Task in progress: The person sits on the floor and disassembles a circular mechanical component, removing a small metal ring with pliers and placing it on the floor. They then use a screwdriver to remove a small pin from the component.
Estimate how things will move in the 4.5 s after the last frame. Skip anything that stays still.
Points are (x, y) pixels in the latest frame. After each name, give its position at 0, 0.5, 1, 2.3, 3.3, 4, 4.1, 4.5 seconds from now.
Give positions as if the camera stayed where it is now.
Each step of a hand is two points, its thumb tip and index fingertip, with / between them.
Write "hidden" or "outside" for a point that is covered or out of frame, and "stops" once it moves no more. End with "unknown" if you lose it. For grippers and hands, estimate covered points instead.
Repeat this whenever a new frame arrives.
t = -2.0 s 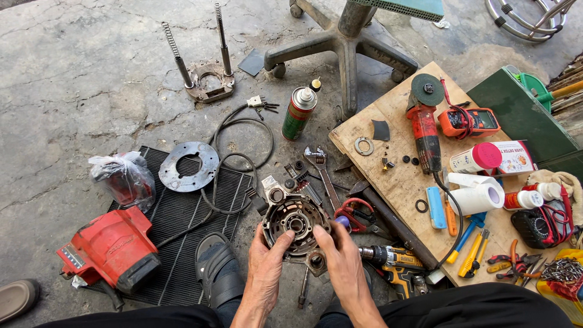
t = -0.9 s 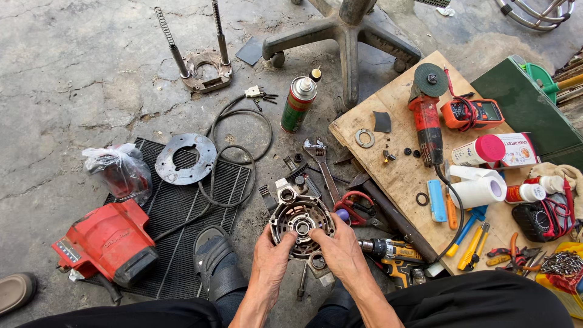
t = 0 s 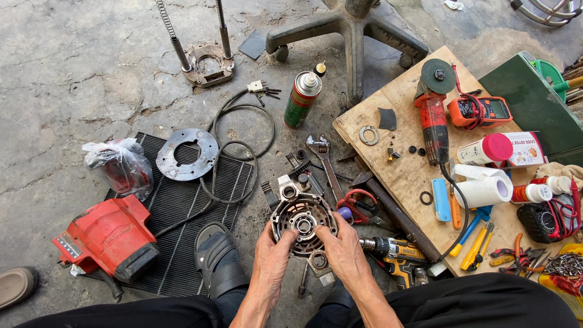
round cast-metal motor housing: (303, 224) (298, 232) (299, 232) (302, 228) (298, 229) (280, 215) (267, 211) (274, 216)
wire pick with looped handle: hidden hidden hidden hidden hidden (319, 255) (319, 255) (309, 263)
left hand: (294, 231)/(295, 218) (294, 225)/(287, 218) (291, 226)/(288, 220) (300, 240)/(291, 220) (294, 231)/(289, 217) (280, 219)/(269, 215) (267, 213)/(252, 208) (267, 216)/(271, 212)
right hand: (320, 226)/(314, 225) (312, 229)/(307, 222) (312, 228)/(308, 226) (316, 231)/(312, 220) (312, 237)/(308, 220) (319, 222)/(315, 214) (326, 229)/(323, 236) (319, 263)/(319, 257)

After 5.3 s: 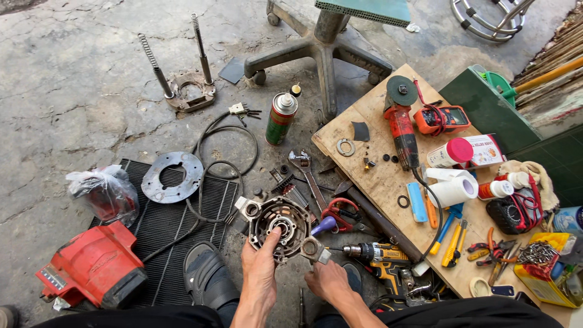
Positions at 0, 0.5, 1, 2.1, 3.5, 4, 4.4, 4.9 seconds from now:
round cast-metal motor housing: (281, 229) (300, 237) (280, 241) (277, 244) (284, 242) stops
wire pick with looped handle: (335, 261) (380, 240) (315, 238) (310, 243) (321, 239) (322, 242) stops
left hand: (280, 231)/(268, 224) (281, 225)/(297, 222) (243, 226)/(273, 216) (249, 229)/(267, 223) (260, 229)/(271, 221) (258, 227)/(273, 221) stops
right hand: (311, 274)/(315, 272) (382, 237)/(379, 238) (299, 240)/(301, 237) (298, 245)/(298, 245) (296, 234)/(289, 227) (299, 237)/(294, 232) (298, 240)/(292, 238) (299, 243)/(292, 240)

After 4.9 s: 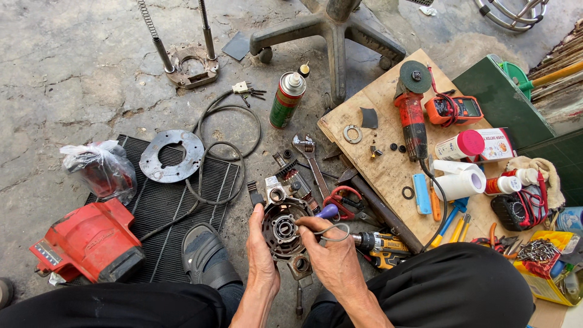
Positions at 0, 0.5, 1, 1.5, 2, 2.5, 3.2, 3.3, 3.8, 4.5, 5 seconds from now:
round cast-metal motor housing: (286, 229) (288, 228) (273, 225) (262, 218) (259, 207) (253, 209) (253, 206) (251, 203) (256, 196) (254, 213) (259, 213)
wire pick with looped handle: (325, 231) (315, 241) (351, 206) (330, 205) (310, 204) (291, 203) (280, 200) (278, 200) (252, 288) stops
steel punch rod: (299, 298) (299, 298) (299, 298) (299, 298) (299, 298) (299, 298) (299, 298) (299, 298) (291, 280) (279, 252) (282, 228)
left hand: (258, 210)/(273, 205) (259, 209)/(274, 203) (241, 207)/(260, 204) (224, 206)/(242, 208) (260, 205)/(257, 207) (234, 207)/(240, 204) (237, 203)/(236, 200) (244, 203)/(229, 201) (254, 197)/(230, 192) (235, 220)/(226, 218) (241, 221)/(237, 215)
right hand: (302, 229)/(295, 225) (295, 235)/(289, 229) (338, 216)/(323, 211) (277, 229)/(270, 219) (262, 235)/(272, 212) (287, 214)/(280, 218) (268, 214)/(270, 195) (270, 214)/(272, 200) (289, 280)/(295, 283) (276, 247)/(275, 252) (285, 237)/(282, 231)

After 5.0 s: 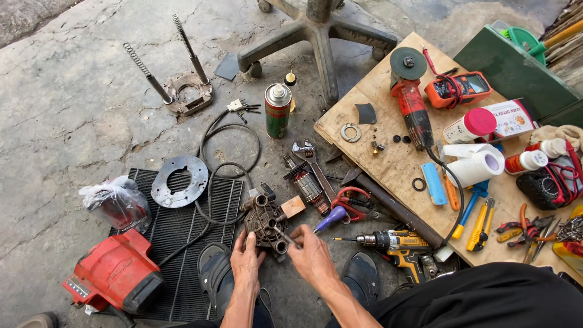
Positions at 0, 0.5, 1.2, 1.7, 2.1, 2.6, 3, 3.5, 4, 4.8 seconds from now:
round cast-metal motor housing: (266, 225) (276, 206) (258, 215) stops
steel punch rod: (287, 238) (276, 208) (281, 218) (267, 210) (269, 210) (281, 218) (269, 211) (271, 211) (249, 206) (246, 203)
left hand: (250, 235)/(247, 229) (274, 223)/(275, 211) (265, 210)/(271, 215) (270, 212)/(269, 206) (266, 212)/(267, 203) (274, 213)/(282, 209) (278, 213)/(277, 207) (279, 214)/(277, 202) (251, 205)/(248, 204) (238, 201)/(243, 198)
right hand: (291, 246)/(289, 241) (277, 213)/(280, 204) (290, 224)/(285, 215) (290, 218)/(291, 213) (295, 216)/(295, 207) (291, 219)/(283, 214) (301, 218)/(296, 212) (305, 213)/(300, 209) (370, 216)/(366, 199) (392, 215)/(395, 204)

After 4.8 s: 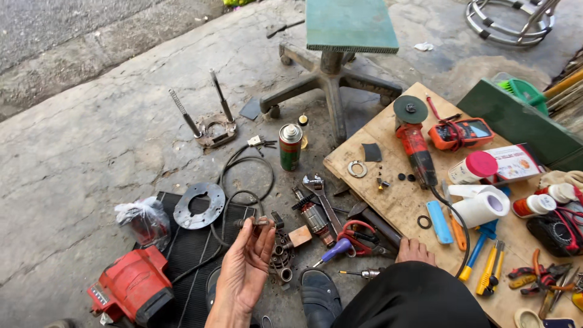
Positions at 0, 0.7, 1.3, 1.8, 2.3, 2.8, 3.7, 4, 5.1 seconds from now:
steel punch rod: (254, 223) (255, 232) (269, 245) (270, 247) (272, 249) (265, 246) (267, 252) (268, 254) (285, 269)
hammer with dark handle: (384, 232) (375, 227) (345, 223) (333, 225) (315, 211) (317, 208) (300, 217) (301, 224) (334, 261)
left hand: (248, 223)/(253, 220) (268, 237)/(263, 233) (276, 251)/(273, 244) (277, 254)/(273, 246) (277, 255)/(275, 248) (276, 252)/(270, 246) (276, 255)/(272, 251) (277, 257)/(272, 253) (291, 270)/(283, 270)
right hand: (400, 253)/(404, 242) (380, 254)/(387, 234) (344, 258)/(348, 252) (322, 254)/(324, 247) (303, 241)/(301, 224) (305, 240)/(304, 222) (290, 244)/(291, 226) (296, 249)/(298, 235) (323, 283)/(322, 269)

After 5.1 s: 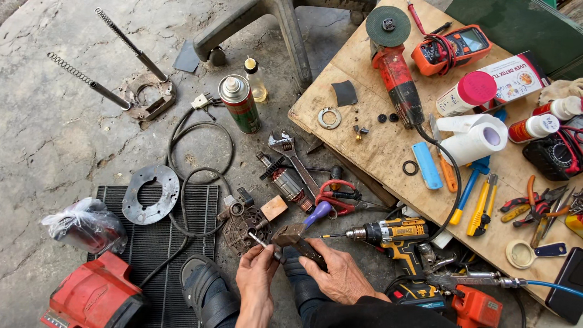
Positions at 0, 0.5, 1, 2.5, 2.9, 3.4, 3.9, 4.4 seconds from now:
steel punch rod: (264, 245) (265, 242) (265, 240) (263, 242) (260, 243) (237, 252) (233, 247) (239, 243)
hammer with dark handle: (307, 250) (314, 254) (312, 268) (302, 277) (299, 263) (308, 263) (309, 256) (301, 266)
left hand: (271, 246)/(262, 245) (265, 239)/(259, 237) (264, 237)/(258, 235) (260, 238)/(257, 233) (256, 241)/(253, 237) (246, 251)/(243, 240) (245, 243)/(241, 236) (250, 241)/(241, 230)
right hand: (304, 261)/(302, 243) (311, 267)/(310, 247) (312, 274)/(311, 255) (298, 271)/(306, 267) (302, 271)/(312, 269) (307, 270)/(307, 261) (305, 265)/(311, 260) (298, 270)/(307, 266)

